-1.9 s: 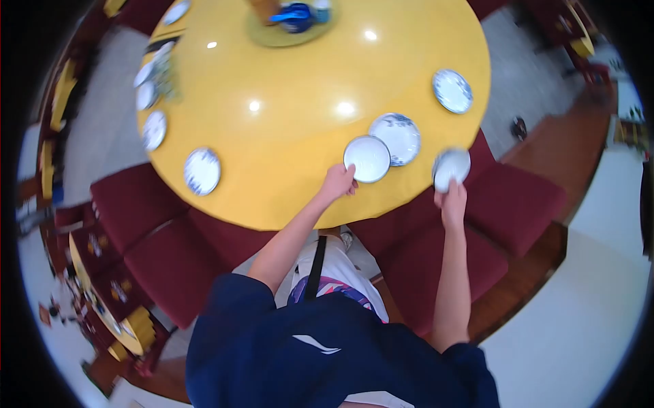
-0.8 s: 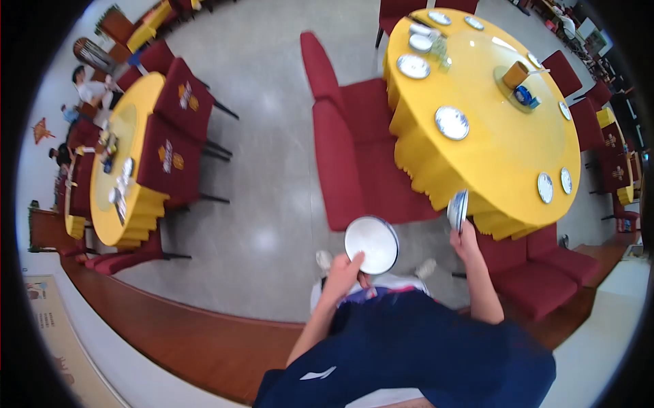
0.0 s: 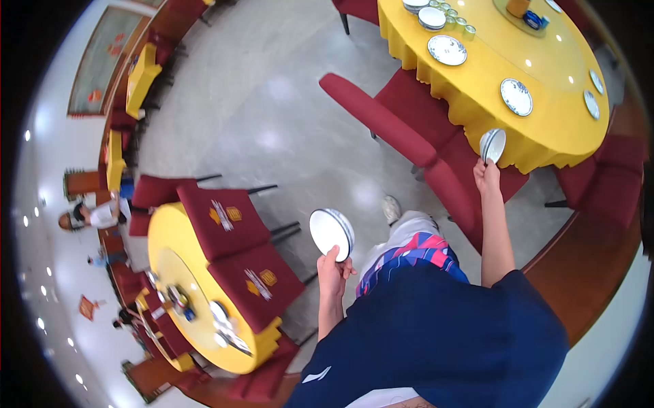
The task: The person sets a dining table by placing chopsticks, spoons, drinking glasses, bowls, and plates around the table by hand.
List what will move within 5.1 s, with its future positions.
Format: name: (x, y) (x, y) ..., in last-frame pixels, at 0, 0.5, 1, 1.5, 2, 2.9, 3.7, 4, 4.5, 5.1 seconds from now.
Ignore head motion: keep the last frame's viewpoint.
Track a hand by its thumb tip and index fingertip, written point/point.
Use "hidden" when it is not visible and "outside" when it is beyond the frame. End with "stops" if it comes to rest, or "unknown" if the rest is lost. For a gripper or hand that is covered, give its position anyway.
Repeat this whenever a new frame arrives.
white bowls with blue rims: (331, 235) (255, 115) (247, 37) outside outside outside stops
white bowls with blue pattern: (493, 146) (431, 86) (361, 29) (420, 17) (437, 23) (435, 17) stops
blue and white floral plate: (516, 97) (516, 97) (516, 97) (516, 97) (516, 97) (516, 97) (502, 72) (471, 36) (428, 13) (448, 46)
left hand: (334, 246)/(346, 251) (255, 126)/(262, 133) (246, 47)/(248, 53) (280, 2)/(278, 8) outside outside outside outside outside outside
right hand: (486, 158)/(482, 158) (426, 95)/(422, 96) (359, 39)/(351, 44) (411, 23)/(404, 23) (433, 27)/(426, 30) (461, 63)/(447, 61) (491, 81)/(485, 78) (458, 45)/(452, 43) (413, 22)/(410, 21) (435, 55)/(431, 53)

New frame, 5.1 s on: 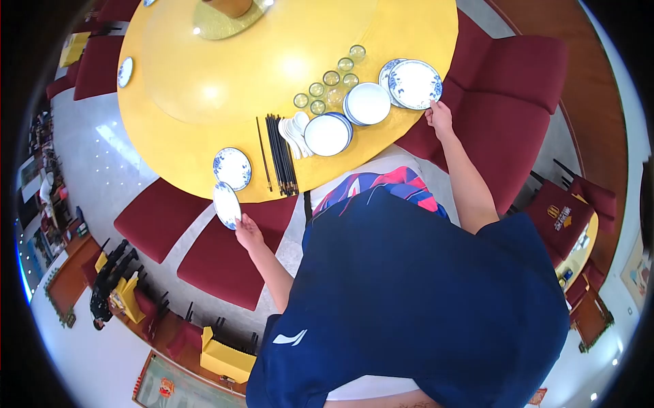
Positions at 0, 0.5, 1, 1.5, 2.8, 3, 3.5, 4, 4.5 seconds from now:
blue and white floral plate: (227, 205) (235, 183) (226, 178) stops
left hand: (233, 219)/(237, 214) (242, 199)/(248, 196) (232, 194)/(238, 192) (229, 205)/(242, 208) (191, 293)/(196, 291) (174, 291)/(180, 287) (154, 273)/(157, 272) (86, 186)/(88, 184) (93, 143)/(95, 145)
right hand: (431, 101)/(428, 106) (428, 91)/(426, 108) (406, 205)/(403, 214) (378, 232)/(377, 233) (191, 307)/(195, 306) (139, 280)/(143, 281) (102, 224)/(106, 226) (115, 200)/(118, 202) (109, 109)/(112, 109)

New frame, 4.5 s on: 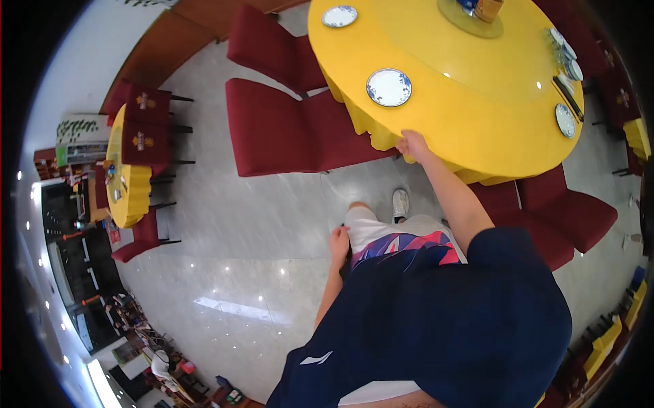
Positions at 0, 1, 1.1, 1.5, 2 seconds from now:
blue and white floral plate: (388, 87) (388, 86) (388, 86) (397, 90) (496, 229)
blue and white floral plate: (339, 16) (342, 13) (343, 13) (351, 40) (449, 171)
left hand: (344, 228)/(349, 229) (340, 21)/(343, 27) (340, 21)/(343, 26) (336, 44)/(341, 45) (430, 161)/(436, 163)
right hand: (403, 130)/(401, 134) (399, 94)/(397, 101) (399, 94)/(397, 101) (410, 102)/(405, 108) (502, 246)/(495, 238)

